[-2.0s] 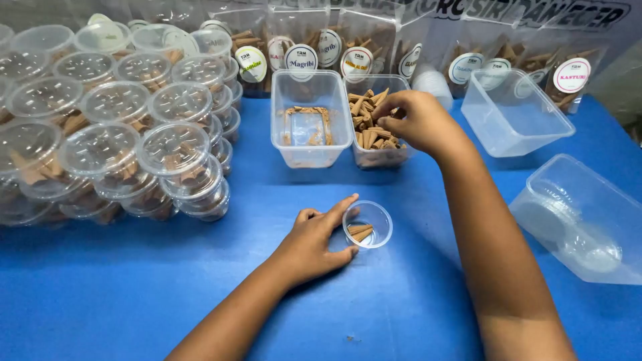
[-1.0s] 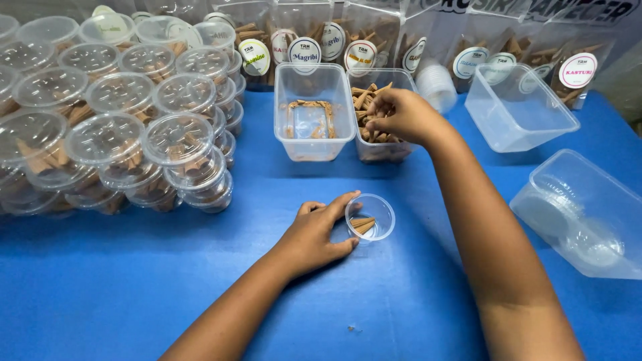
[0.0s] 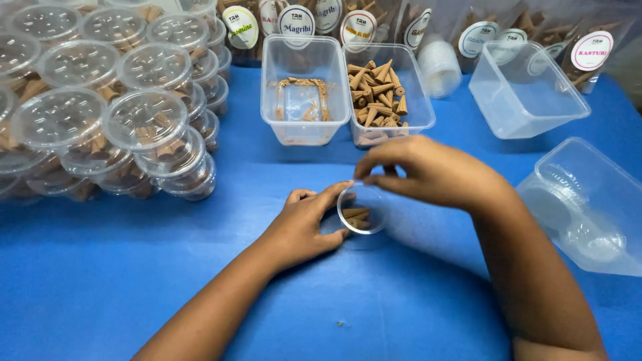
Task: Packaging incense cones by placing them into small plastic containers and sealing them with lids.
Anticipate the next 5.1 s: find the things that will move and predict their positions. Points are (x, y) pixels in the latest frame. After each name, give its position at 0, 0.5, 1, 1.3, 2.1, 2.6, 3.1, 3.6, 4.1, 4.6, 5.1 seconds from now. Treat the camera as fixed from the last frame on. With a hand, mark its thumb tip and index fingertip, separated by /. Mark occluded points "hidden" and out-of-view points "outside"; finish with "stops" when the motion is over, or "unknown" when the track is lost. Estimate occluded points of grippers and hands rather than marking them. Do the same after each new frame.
small clear plastic cup: (361, 210) (361, 210) (361, 210) (361, 210) (364, 203) (356, 197) stops
round clear plastic lid: hidden hidden hidden hidden hidden hidden hidden hidden (597, 182) (353, 306) (372, 315)
brown incense cone: hidden hidden hidden (390, 109) (363, 206) (359, 199) stops
left hand: (342, 235)/(349, 183) (340, 235)/(349, 184) (342, 234)/(349, 184) (344, 235)/(351, 185) (341, 231)/(343, 179) (341, 224)/(343, 170) (345, 225)/(344, 172) (345, 226)/(343, 173) (338, 213)/(325, 157) (344, 278)/(345, 272) (348, 296)/(343, 294)
right hand: (373, 182)/(364, 184) (371, 127)/(363, 118) (363, 135)/(361, 130) (392, 120)/(386, 105) (374, 231)/(373, 176) (418, 191)/(419, 136) (575, 193)/(581, 191) (584, 182)/(588, 186) (616, 191)/(619, 184) (402, 318)/(383, 297) (383, 291)/(381, 291)

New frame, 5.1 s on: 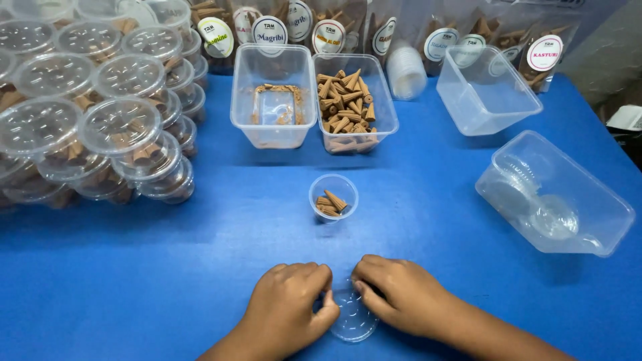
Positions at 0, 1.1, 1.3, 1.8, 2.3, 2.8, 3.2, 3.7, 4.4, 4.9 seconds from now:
round clear plastic lid: (350, 311) (341, 318) (352, 314) (349, 309) (342, 302) (343, 301) (344, 306) (340, 293) (353, 195) (337, 197)
left hand: (327, 294)/(322, 291) (330, 286)/(315, 303) (336, 297)/(340, 265) (339, 297)/(326, 295) (323, 280)/(312, 291) (336, 287)/(334, 263) (340, 286)/(338, 276) (324, 268)/(324, 261) (334, 195)/(336, 189) (311, 186)/(317, 184)
right hand: (361, 288)/(360, 288) (359, 294)/(360, 296) (363, 297)/(360, 294) (360, 290)/(358, 287) (361, 278)/(363, 282) (358, 279)/(363, 284) (352, 284)/(361, 289) (361, 274)/(366, 279) (377, 191)/(376, 181) (365, 197)/(348, 185)

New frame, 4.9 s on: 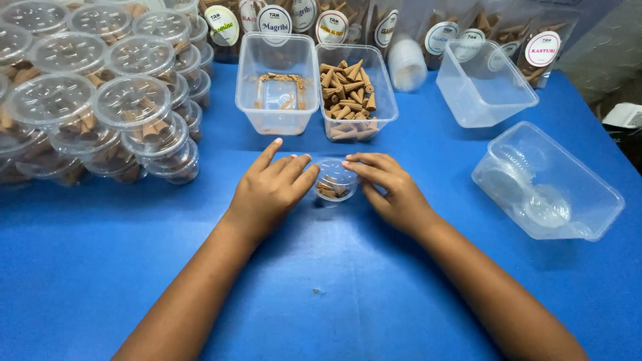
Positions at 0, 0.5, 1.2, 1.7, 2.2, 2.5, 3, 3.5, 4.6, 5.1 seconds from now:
small clear plastic cup: (334, 183) (334, 183) (330, 189) (329, 189) (325, 186) (329, 187) (262, 213) (172, 208) (164, 212) (164, 212)
round clear plastic lid: (334, 175) (331, 182) (330, 184) (329, 185) (326, 181) (328, 182) (263, 209) (172, 203) (160, 206) (160, 206)
left hand: (309, 166)/(315, 163) (306, 179)/(310, 178) (319, 204)/(317, 165) (318, 212)/(314, 165) (302, 186)/(304, 163) (316, 206)/(314, 164) (247, 247)/(242, 194) (164, 239)/(141, 194) (325, 219)/(320, 211) (326, 216)/(320, 212)
right hand: (361, 176)/(345, 164) (347, 199)/(342, 179) (341, 206)/(336, 164) (348, 204)/(347, 168) (351, 200)/(354, 184) (351, 199)/(357, 191) (286, 222)/(281, 189) (200, 211)/(200, 190) (348, 225)/(346, 216) (352, 215)/(351, 210)

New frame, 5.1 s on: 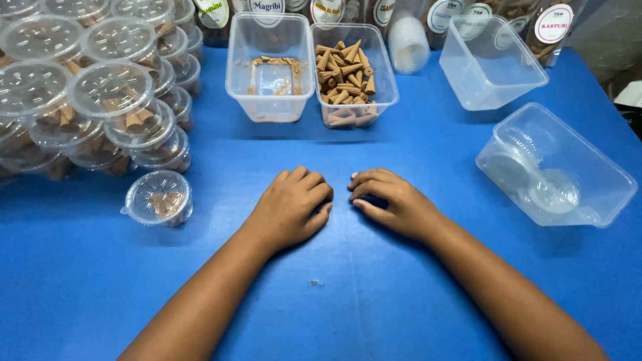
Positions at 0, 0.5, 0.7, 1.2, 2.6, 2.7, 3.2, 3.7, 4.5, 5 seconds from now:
left hand: (329, 205)/(323, 200) (328, 203)/(323, 196) (329, 203)/(323, 197) (327, 201)/(327, 192) (353, 190)/(327, 143) (356, 183)/(326, 142) (352, 185)/(330, 154) stops
right hand: (356, 204)/(354, 198) (436, 96)/(437, 93) (417, 67)/(422, 55) (416, 51)/(420, 41) (370, 148)/(369, 146) (373, 146)/(368, 153) (344, 106)/(343, 102) (345, 99)/(353, 92) (351, 158)/(349, 155) (349, 95)/(338, 92)

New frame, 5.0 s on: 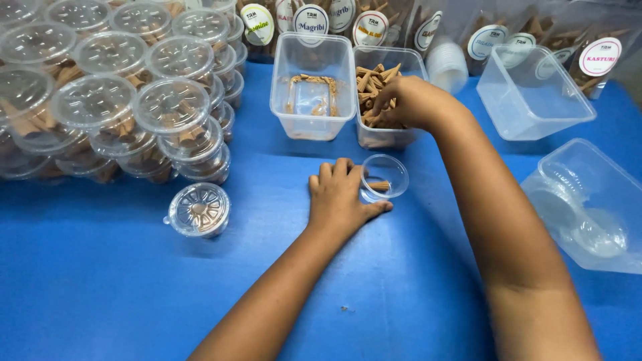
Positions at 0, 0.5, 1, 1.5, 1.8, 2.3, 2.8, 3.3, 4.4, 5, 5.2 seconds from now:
brown incense cone: hidden hidden (392, 152) (372, 181) (374, 181) (374, 181) (374, 181) (374, 181) hidden hidden hidden
brown incense cone: hidden hidden hidden hidden hidden hidden hidden (399, 148) (385, 180) stops
left hand: (386, 206)/(364, 178) (386, 207)/(365, 178) (384, 206)/(363, 178) (385, 205)/(362, 176) (382, 205)/(363, 167) (380, 205)/(365, 153) (379, 205)/(366, 157) (378, 205)/(365, 157) (378, 203)/(367, 156) stops
right hand: (390, 120)/(378, 117) (388, 121)/(381, 116) (406, 157)/(399, 147) (388, 185)/(378, 176) (394, 138)/(389, 134) (369, 124)/(366, 119) (371, 127)/(370, 122) (405, 136)/(399, 126) (397, 114)/(393, 108) (394, 131)/(396, 121) (397, 117)/(405, 106)

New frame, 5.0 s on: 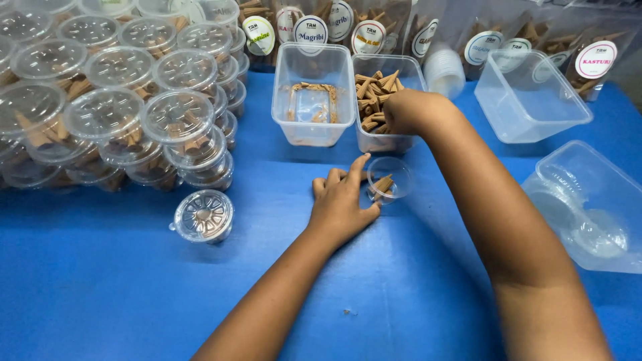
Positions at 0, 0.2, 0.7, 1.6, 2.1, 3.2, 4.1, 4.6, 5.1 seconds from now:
round clear plastic lid: hidden hidden hidden hidden hidden (577, 185) (635, 155) (420, 263) (369, 293)
brown incense cone: hidden (394, 105) (390, 185) hidden hidden hidden hidden hidden hidden
left hand: (374, 207)/(365, 158) (374, 207)/(367, 158) (377, 210)/(372, 169) (376, 204)/(366, 164) (382, 204)/(370, 161) (383, 201)/(371, 163) (397, 210)/(361, 147) (413, 243)/(399, 244) (362, 265)/(353, 269)
right hand: (393, 136)/(395, 126) (394, 122)/(402, 111) (396, 183)/(385, 168) (397, 198)/(404, 152) (406, 202)/(411, 150) (603, 190)/(606, 180) outside (464, 265)/(429, 249) (377, 266)/(376, 266)

